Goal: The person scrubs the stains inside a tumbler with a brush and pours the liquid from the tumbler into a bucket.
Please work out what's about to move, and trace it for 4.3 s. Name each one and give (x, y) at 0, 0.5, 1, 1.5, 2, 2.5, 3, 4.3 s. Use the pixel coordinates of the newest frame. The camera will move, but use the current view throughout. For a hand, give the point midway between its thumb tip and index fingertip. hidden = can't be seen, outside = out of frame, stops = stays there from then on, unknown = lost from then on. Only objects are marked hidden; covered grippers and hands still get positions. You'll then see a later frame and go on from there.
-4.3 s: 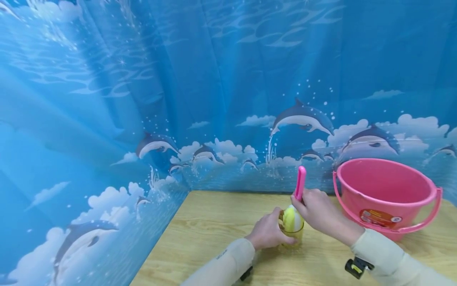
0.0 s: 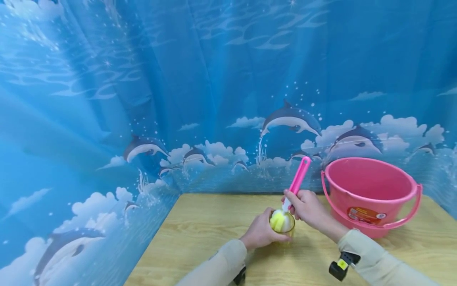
sponge brush with pink handle: (291, 196) (290, 196) (289, 201) (286, 209) (283, 216) (281, 220) (283, 223) (287, 204)
right hand: (283, 197) (283, 196) (282, 204) (281, 213) (281, 220) (282, 222) (284, 225) (279, 208)

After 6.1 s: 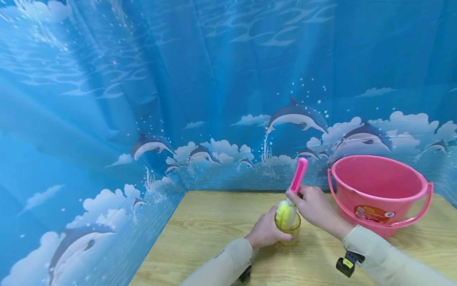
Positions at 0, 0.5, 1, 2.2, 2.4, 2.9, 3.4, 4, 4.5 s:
sponge brush with pink handle: (293, 193) (290, 200) (293, 191) (291, 191) (293, 191) (301, 190) (303, 195) (317, 192) (335, 206)
right hand: (288, 196) (286, 206) (287, 197) (284, 196) (286, 195) (292, 194) (295, 196) (306, 193) (323, 207)

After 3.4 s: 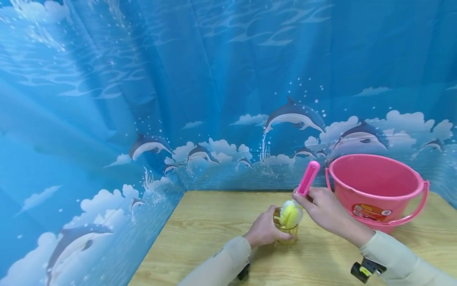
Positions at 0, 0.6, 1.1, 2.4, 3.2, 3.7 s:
sponge brush with pink handle: (301, 194) (314, 191) (333, 204) (319, 239) (319, 242) (320, 244)
right hand: (293, 195) (304, 192) (320, 206) (316, 241) (317, 248) (321, 236)

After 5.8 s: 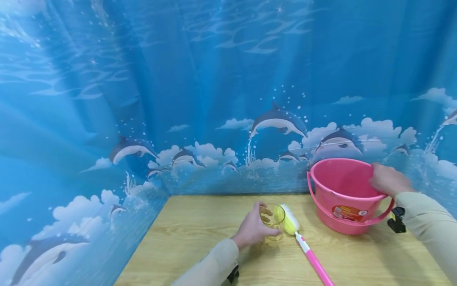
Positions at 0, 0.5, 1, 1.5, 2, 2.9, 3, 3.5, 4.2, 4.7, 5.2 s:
yellow transparent tumbler: (272, 222) (287, 201) (302, 184) (316, 174) (320, 169) (328, 169) (328, 169) (331, 168) (337, 169) (334, 169) (314, 170)
left hand: (275, 220) (290, 196) (305, 179) (318, 170) (324, 168) (330, 171) (331, 172) (333, 175) (335, 178) (336, 173) (316, 168)

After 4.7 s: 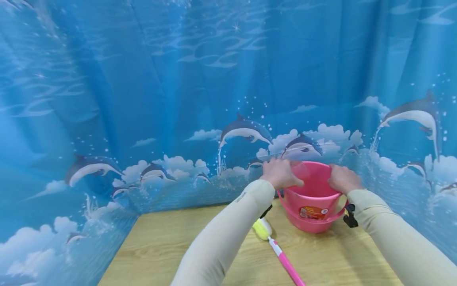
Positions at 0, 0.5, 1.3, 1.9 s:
yellow transparent tumbler: (298, 172) (280, 174) (249, 214) (237, 234)
left hand: (299, 175) (281, 172) (249, 211) (238, 233)

